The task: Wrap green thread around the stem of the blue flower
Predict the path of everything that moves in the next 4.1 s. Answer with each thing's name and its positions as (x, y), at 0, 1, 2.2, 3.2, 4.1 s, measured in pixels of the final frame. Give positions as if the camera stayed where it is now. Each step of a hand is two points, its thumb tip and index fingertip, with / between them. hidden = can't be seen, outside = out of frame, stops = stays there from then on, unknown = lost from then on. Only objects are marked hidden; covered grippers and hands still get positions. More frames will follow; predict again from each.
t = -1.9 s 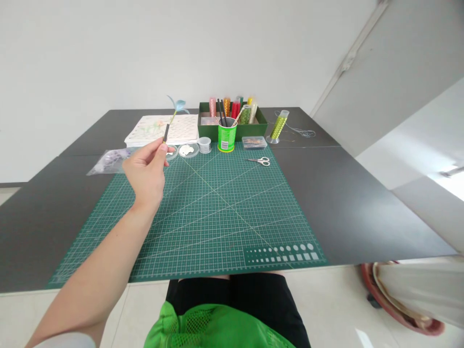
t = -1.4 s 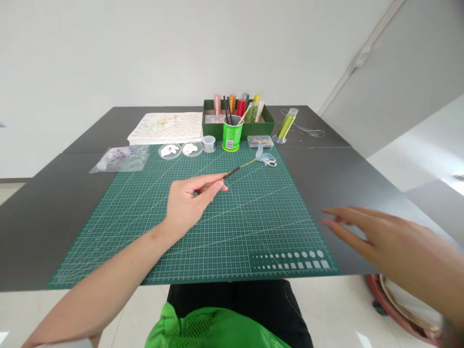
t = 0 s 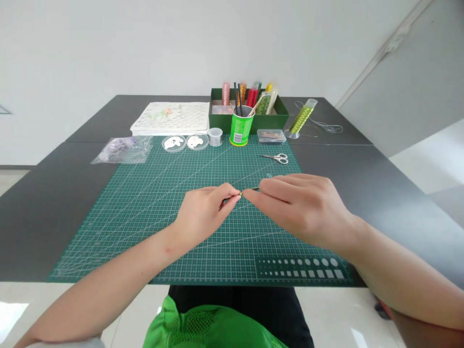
blue flower on a dark stick stem: (246, 191) (270, 204) (236, 163) (233, 154) (236, 158)
thin green thread: hidden (249, 197) (253, 172) (316, 192) (228, 182)
left hand: (236, 195)/(235, 199) (244, 210)/(247, 209) (218, 177)/(223, 172) (216, 171)/(221, 164) (221, 173)/(225, 167)
right hand: (262, 191)/(267, 211) (247, 187)/(247, 189) (252, 182)/(254, 199) (303, 158)/(312, 161) (238, 192)/(227, 194)

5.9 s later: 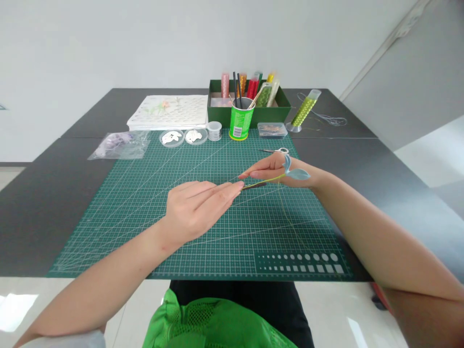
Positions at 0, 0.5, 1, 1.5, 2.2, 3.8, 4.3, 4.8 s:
blue flower on a dark stick stem: (263, 183) (264, 206) (264, 208) (244, 174) (243, 174) (91, 83) outside (234, 119)
thin green thread: (283, 208) (265, 172) (267, 174) (273, 198) (277, 201) hidden hidden (221, 260)
left hand: (233, 194)/(242, 189) (243, 208)/(248, 205) (242, 209)/(248, 207) (226, 180)/(229, 177) (225, 178)/(228, 177) (108, 98)/(117, 110) outside (208, 152)/(207, 142)
right hand: (248, 177)/(239, 181) (283, 122)/(280, 139) (300, 127)/(299, 137) (270, 201)/(268, 205) (382, 83)/(335, 112) unknown

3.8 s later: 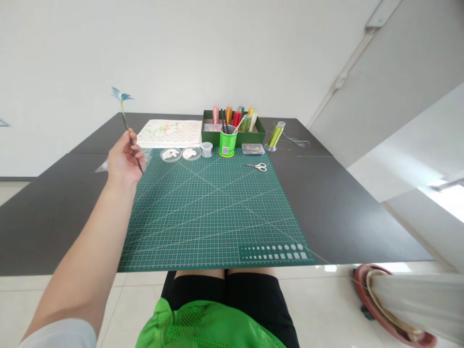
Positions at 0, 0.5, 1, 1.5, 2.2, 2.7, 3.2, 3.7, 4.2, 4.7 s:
blue flower on a dark stick stem: (125, 119) (24, 82) (216, 146) (214, 172) (205, 161) (241, 166) (230, 173) (235, 195) (243, 214) (243, 210)
thin green thread: hidden hidden (210, 244) (234, 213) (247, 248) (262, 289) (220, 184) (226, 189) (232, 196) (231, 201)
left hand: (136, 129)/(136, 135) (56, 96)/(57, 109) (202, 163)/(202, 158) (207, 188)/(207, 183) (194, 173)/(196, 172) (224, 175)/(230, 171) (216, 182)/(218, 180) (223, 199)/(222, 200) (227, 216)/(232, 214) (223, 213)/(226, 211)

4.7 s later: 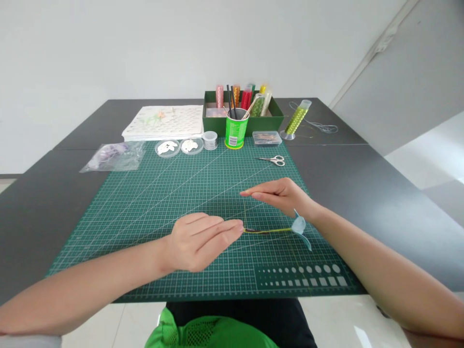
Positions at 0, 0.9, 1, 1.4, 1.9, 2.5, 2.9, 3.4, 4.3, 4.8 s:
blue flower on a dark stick stem: (265, 231) (232, 178) (233, 177) (240, 196) (258, 230) (257, 219) (256, 213) (239, 184) (236, 184) (242, 197)
thin green thread: (244, 211) (227, 207) (226, 209) (229, 220) (244, 210) (241, 204) (239, 205) (231, 216) (226, 221) (233, 214)
left hand: (235, 233)/(240, 231) (215, 186)/(217, 183) (216, 187)/(218, 183) (224, 199)/(224, 201) (240, 229)/(239, 230) (237, 224)/(238, 220) (234, 219)/(234, 218) (220, 194)/(222, 190) (221, 192)/(220, 194) (225, 203)/(227, 203)
right hand: (250, 196)/(239, 195) (244, 230)/(231, 229) (244, 236)/(230, 236) (251, 246)/(230, 240) (256, 199)/(239, 194) (252, 196)/(239, 193) (250, 199)/(239, 198) (248, 217)/(240, 215) (244, 261)/(224, 247) (262, 249)/(231, 227)

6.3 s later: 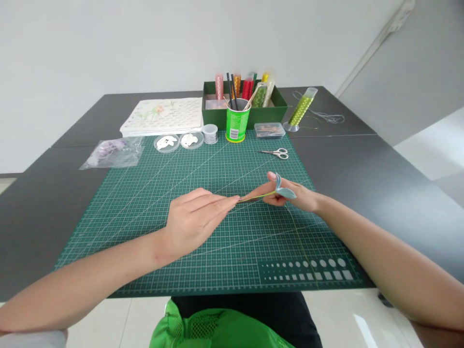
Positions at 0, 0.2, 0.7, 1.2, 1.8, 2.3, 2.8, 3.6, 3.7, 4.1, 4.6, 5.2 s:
blue flower on a dark stick stem: (255, 197) (253, 194) (240, 177) (250, 192) (250, 191) (250, 191) (250, 191) (247, 187) (248, 187) (249, 186) (244, 184) (252, 206)
thin green thread: (290, 232) (289, 227) hidden hidden hidden hidden hidden hidden hidden (293, 213) (232, 203) (248, 195)
left hand: (231, 208)/(242, 204) (231, 203)/(240, 200) (223, 189)/(230, 184) (234, 202)/(242, 195) (232, 201)/(241, 197) (233, 201)/(242, 197) (232, 200)/(241, 196) (229, 196)/(238, 192) (229, 196)/(238, 192) (229, 196)/(237, 191) (226, 192)/(231, 188) (235, 207)/(234, 208)
right hand: (265, 171)/(243, 202) (270, 154)/(257, 183) (256, 176)/(251, 181) (262, 176)/(260, 190) (253, 186)/(255, 192) (255, 189)/(248, 195) (253, 191)/(248, 188) (252, 189)/(247, 185) (248, 193)/(244, 179) (236, 208)/(224, 199) (248, 222)/(238, 226) (275, 197)/(254, 189)

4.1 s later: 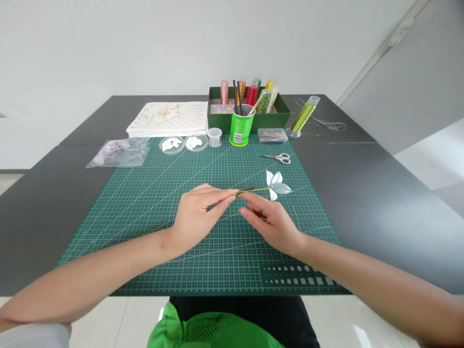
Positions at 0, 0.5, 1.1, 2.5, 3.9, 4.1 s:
blue flower on a dark stick stem: (252, 189) (247, 187) (254, 209) (270, 215) (265, 230) (269, 235)
thin green thread: (295, 217) (236, 205) (253, 198) (247, 197) (257, 203) (256, 205)
left hand: (233, 198)/(241, 194) (230, 194)/(235, 190) (238, 209)/(237, 210) (240, 216)/(245, 219) (242, 230)/(245, 225) (243, 233)/(248, 228)
right hand: (240, 210)/(228, 201) (252, 224)/(241, 228) (278, 200)/(259, 192) (258, 187)/(247, 184) (273, 187)/(257, 178) (270, 187)/(255, 179)

